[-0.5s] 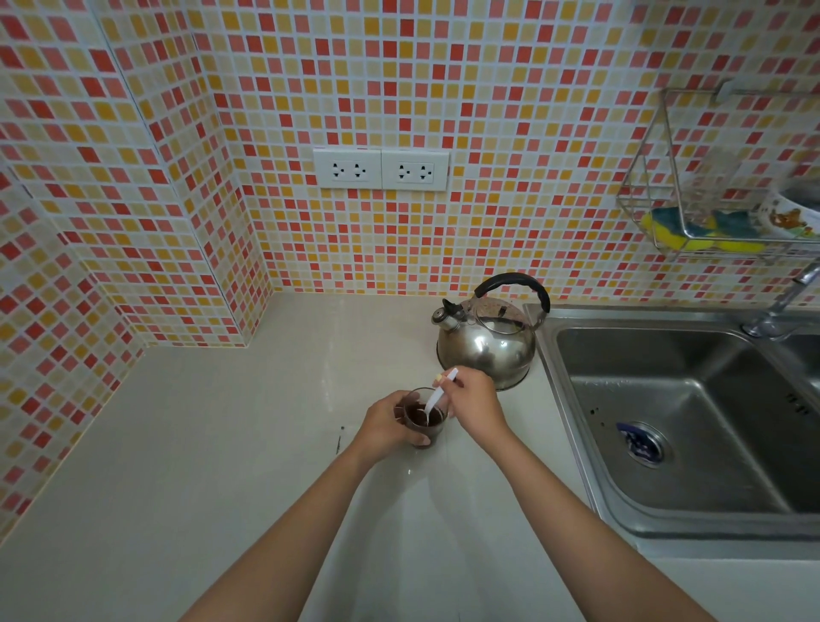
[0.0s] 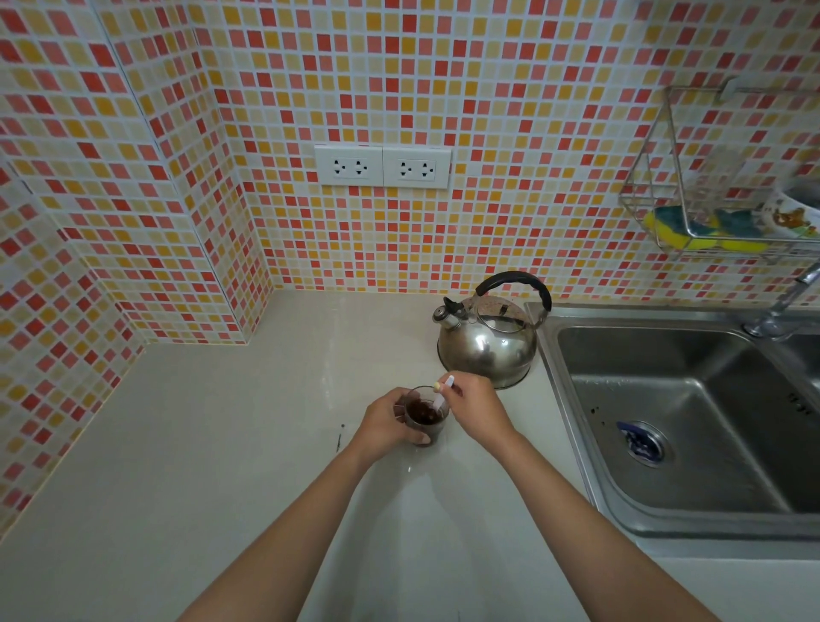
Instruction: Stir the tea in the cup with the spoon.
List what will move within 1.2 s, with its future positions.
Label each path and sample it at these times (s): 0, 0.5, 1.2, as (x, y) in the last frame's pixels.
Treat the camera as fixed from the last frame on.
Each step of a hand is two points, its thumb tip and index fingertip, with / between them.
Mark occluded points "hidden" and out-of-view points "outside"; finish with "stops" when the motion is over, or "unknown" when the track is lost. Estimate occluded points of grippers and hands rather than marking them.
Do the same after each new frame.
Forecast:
right hand: (441, 384)/(439, 399) (428, 390)/(428, 407) (453, 395)/(447, 422)

